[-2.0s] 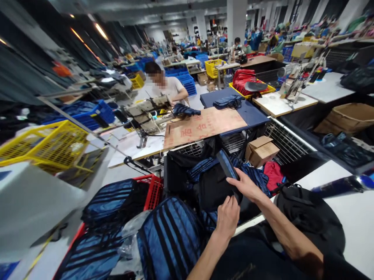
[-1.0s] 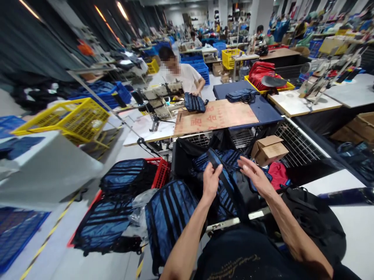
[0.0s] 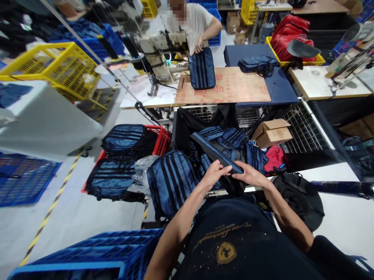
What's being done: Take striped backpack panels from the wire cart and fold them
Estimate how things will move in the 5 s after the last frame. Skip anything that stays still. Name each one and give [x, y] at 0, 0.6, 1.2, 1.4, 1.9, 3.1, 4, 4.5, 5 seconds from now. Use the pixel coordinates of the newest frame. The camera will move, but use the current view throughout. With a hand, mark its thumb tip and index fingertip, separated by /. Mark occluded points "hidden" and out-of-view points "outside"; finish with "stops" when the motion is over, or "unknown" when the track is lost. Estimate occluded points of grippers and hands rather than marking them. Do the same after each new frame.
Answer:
blue striped backpack panel: [221, 159] [223, 151] [271, 145] [269, 150] [241, 162] [230, 169] [261, 165] [293, 172] [246, 175]
right hand: [232, 175]/[229, 168] [232, 157]/[231, 149] [296, 128]/[289, 135] [282, 132]/[275, 136] [243, 166]/[241, 160] [255, 158]/[262, 162] [284, 143]/[277, 132] unknown

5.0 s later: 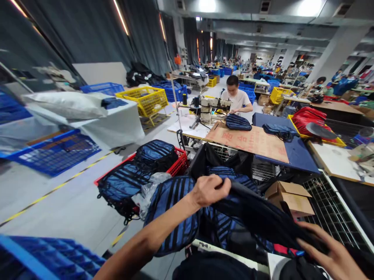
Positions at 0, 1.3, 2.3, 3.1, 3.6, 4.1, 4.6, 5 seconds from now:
blue striped backpack panel: [260, 218] [204, 187] [172, 209] [170, 198] [169, 209] stops
blue striped backpack panel: hidden hidden [249, 210] [252, 209] [251, 208] [241, 207] [230, 191] [227, 205]
left hand: [222, 186]/[231, 184] [158, 165]/[153, 165] [184, 216]/[181, 208] [187, 212]/[185, 201] [200, 205]/[197, 203] [233, 191]/[232, 192] [229, 189]/[231, 195] [225, 183]/[220, 189]
right hand: [296, 238]/[294, 224] [235, 169]/[236, 176] [229, 232]/[231, 237] [232, 221]/[234, 223] [273, 202]/[268, 202] unknown

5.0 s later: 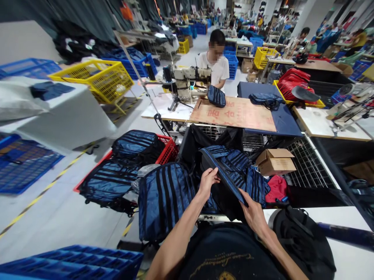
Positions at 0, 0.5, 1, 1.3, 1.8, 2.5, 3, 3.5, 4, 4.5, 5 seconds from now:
blue striped backpack panel: [223, 185] [229, 188] [233, 191] [233, 194] [240, 184] [251, 160] [243, 180] [238, 205] [240, 188] [236, 196] [242, 199]
left hand: [218, 166]/[214, 172] [224, 166]/[223, 170] [220, 163]/[217, 166] [221, 160]/[219, 165] [238, 178]/[237, 181] [231, 170]/[230, 161] [264, 198]/[259, 189] [218, 193]/[214, 197] [208, 177]/[221, 169] [206, 179]/[222, 168] [244, 189]/[250, 182]
right hand: [239, 202]/[236, 189] [246, 205]/[242, 194] [252, 212]/[246, 200] [246, 212]/[243, 200] [253, 178]/[248, 171] [262, 174]/[259, 169] [269, 182]/[265, 164] [261, 212]/[265, 210] [271, 176]/[268, 178] [269, 182]/[268, 184] [258, 191]/[249, 182]

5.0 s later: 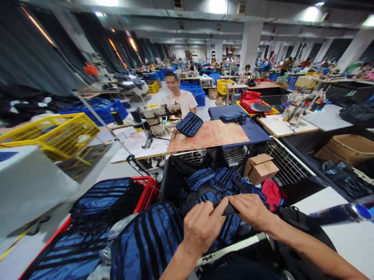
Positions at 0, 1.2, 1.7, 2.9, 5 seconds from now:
blue striped backpack panel: [225, 218] [222, 213] [222, 226] [137, 239] hidden
left hand: [219, 207]/[223, 197] [210, 208]/[219, 202] [200, 217]/[204, 219] unknown
right hand: [236, 204]/[225, 198] [253, 209]/[239, 196] [240, 205]/[232, 201] [168, 185]/[176, 187] [247, 182]/[246, 183]

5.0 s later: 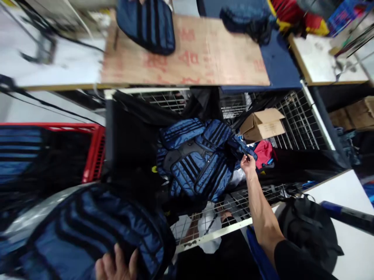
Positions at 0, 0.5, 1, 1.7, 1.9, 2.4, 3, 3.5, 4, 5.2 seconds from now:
blue striped backpack panel: [241, 146] [214, 197] outside outside outside outside [300, 239] outside hidden outside
right hand: [248, 153]/[247, 153] [256, 251]/[243, 245] unknown

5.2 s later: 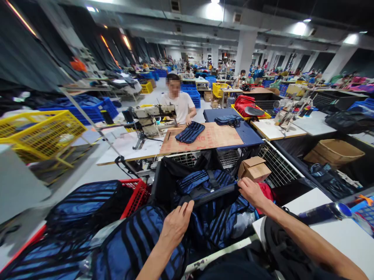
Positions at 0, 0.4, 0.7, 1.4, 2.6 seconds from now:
blue striped backpack panel: [217, 214] [219, 221] [232, 213] [227, 191] [213, 202]
left hand: [181, 212]/[194, 199] [203, 210]/[212, 198] [207, 220]/[202, 218] [168, 195]/[175, 188] [133, 279]/[133, 268]
right hand: [241, 186]/[239, 189] [223, 203]/[215, 198] [245, 173]/[241, 169] [258, 183]/[258, 177] [217, 173]/[221, 173]

